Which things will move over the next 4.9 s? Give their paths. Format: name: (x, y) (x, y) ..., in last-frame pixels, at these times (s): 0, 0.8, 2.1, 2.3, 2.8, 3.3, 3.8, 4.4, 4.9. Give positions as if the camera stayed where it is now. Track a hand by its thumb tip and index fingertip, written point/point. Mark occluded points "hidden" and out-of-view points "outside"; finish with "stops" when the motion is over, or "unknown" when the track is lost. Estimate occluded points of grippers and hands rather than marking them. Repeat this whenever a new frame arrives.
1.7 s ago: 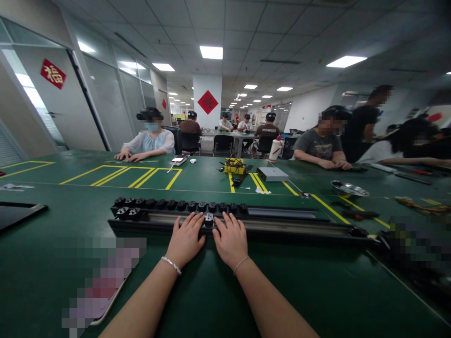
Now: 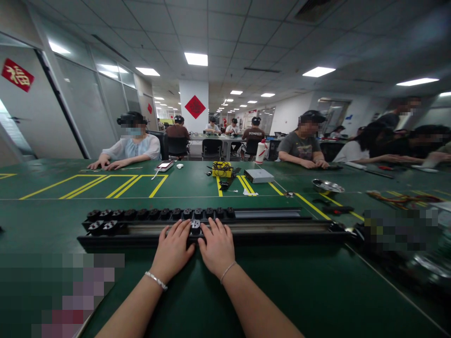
right hand: (199, 237)/(201, 223) (199, 239)/(202, 223) (201, 244)/(204, 222) (211, 244)/(209, 224) (212, 245)/(212, 227) unknown

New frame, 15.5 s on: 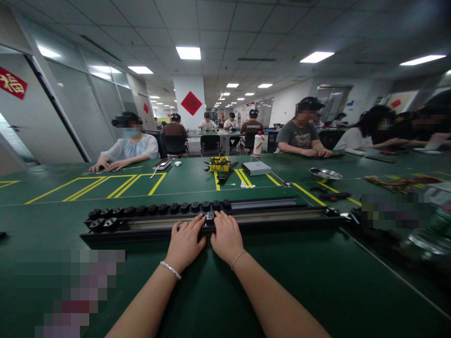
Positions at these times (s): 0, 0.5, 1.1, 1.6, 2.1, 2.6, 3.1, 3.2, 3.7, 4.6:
left hand: (203, 236)/(207, 219) (204, 236)/(207, 219) (204, 235)/(208, 220) (204, 235)/(208, 219) (203, 237)/(208, 220) (203, 238)/(208, 220) (207, 238)/(210, 219) (208, 238)/(210, 219) (214, 236)/(211, 219) (216, 231)/(213, 219)
right hand: (214, 233)/(212, 220) (215, 233)/(214, 221) (215, 233)/(215, 222) (216, 233)/(215, 221) (216, 233)/(215, 221) (217, 233)/(219, 211) (218, 236)/(220, 212) (218, 237)/(219, 212) (221, 238)/(219, 216) (224, 233)/(220, 217)

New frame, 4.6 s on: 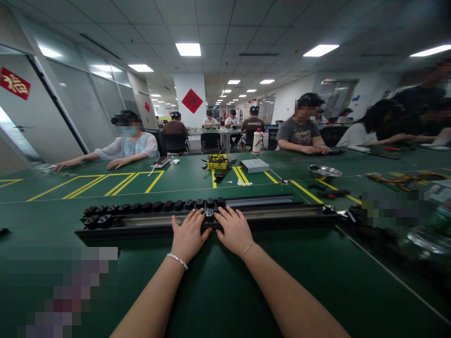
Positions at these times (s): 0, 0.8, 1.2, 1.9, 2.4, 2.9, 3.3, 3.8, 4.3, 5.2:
small black and silver slider carriage: (209, 214) (214, 215) (215, 215) (215, 214) (216, 214) stops
left hand: (209, 228)/(207, 216) (211, 231)/(212, 216) (211, 230)/(212, 217) (210, 230)/(212, 217) (211, 230)/(213, 217) (211, 231)/(213, 216) (211, 230)/(213, 216) (213, 231)/(214, 216) stops
right hand: (217, 230)/(214, 214) (218, 230)/(218, 210) (221, 235)/(219, 211) (222, 239)/(220, 211) (225, 230)/(221, 210) (225, 230)/(222, 209) (225, 230)/(222, 208) (226, 230)/(226, 208) (226, 230)/(223, 209) (226, 228)/(228, 208)

